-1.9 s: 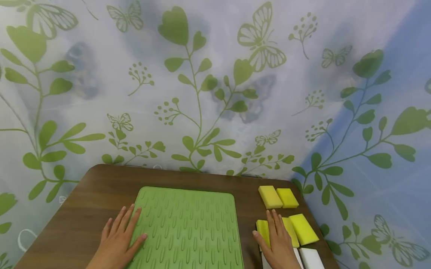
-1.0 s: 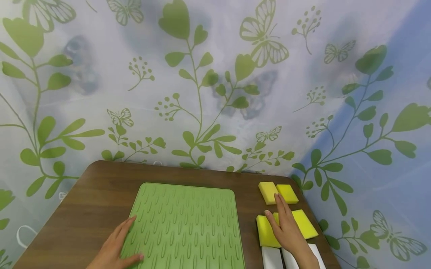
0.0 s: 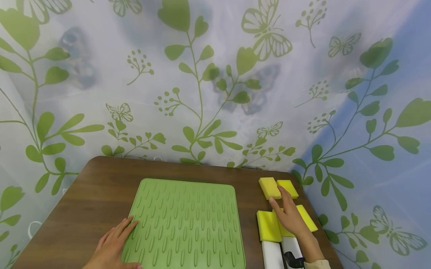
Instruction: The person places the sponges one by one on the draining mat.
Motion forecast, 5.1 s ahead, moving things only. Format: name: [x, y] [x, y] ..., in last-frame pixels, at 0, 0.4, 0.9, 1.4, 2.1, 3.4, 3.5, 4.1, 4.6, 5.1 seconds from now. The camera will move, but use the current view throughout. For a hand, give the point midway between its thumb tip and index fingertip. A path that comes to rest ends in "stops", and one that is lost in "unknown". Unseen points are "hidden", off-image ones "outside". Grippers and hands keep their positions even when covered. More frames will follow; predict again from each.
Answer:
right hand: [279, 192] [280, 186] [280, 183] [276, 185] [274, 183] [269, 186] stops

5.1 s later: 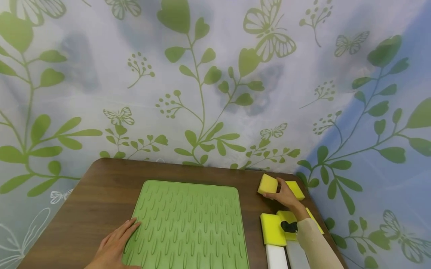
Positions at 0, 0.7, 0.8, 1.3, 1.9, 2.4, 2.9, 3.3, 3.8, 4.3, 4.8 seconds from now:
pale yellow sponge: [267, 185] [260, 181] [258, 180] [238, 179] [223, 182] [213, 182] [201, 185] [189, 186] [175, 190] [161, 189] [152, 189]
right hand: [275, 186] [267, 182] [264, 181] [244, 180] [229, 182] [219, 182] [207, 184] [195, 186] [180, 188] [166, 189] [157, 189]

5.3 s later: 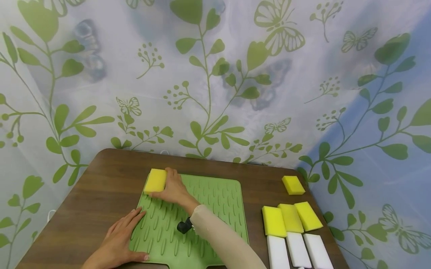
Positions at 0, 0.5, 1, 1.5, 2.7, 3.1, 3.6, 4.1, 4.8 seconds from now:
right hand: [160, 181] [159, 183] [161, 182] [169, 181] [222, 174] [239, 174] [256, 177] [273, 176] [297, 175]

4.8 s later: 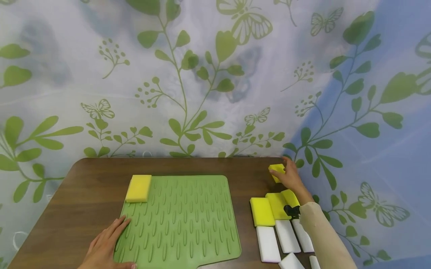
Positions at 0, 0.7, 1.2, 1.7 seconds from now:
right hand: [281, 164] [291, 171] [286, 170] [282, 170]

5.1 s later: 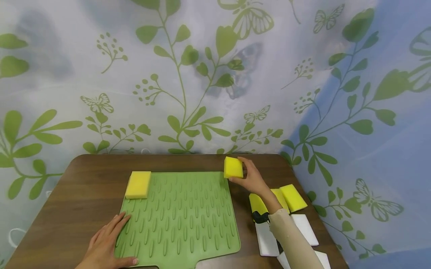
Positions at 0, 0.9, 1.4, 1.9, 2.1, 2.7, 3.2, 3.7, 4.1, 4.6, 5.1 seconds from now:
thick bright yellow sponge: [233, 167] [203, 171] [188, 174] [174, 179] [169, 181] [161, 183] stops
right hand: [237, 168] [208, 171] [192, 174] [177, 180] [172, 181] [165, 183] [163, 183] [164, 183] [165, 183] [171, 183] [187, 180]

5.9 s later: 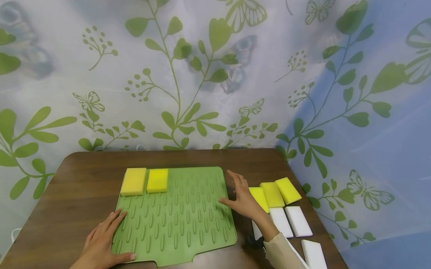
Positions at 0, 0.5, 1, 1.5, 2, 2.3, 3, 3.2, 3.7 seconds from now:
bright yellow rectangular sponge: [259, 200] [259, 200] [258, 200] [249, 201] [243, 200] [242, 201] [243, 198] [240, 195] [232, 191]
right hand: [225, 186] [247, 192] [259, 194] [251, 195] [248, 199] [247, 200] [247, 198] [245, 195] [237, 191]

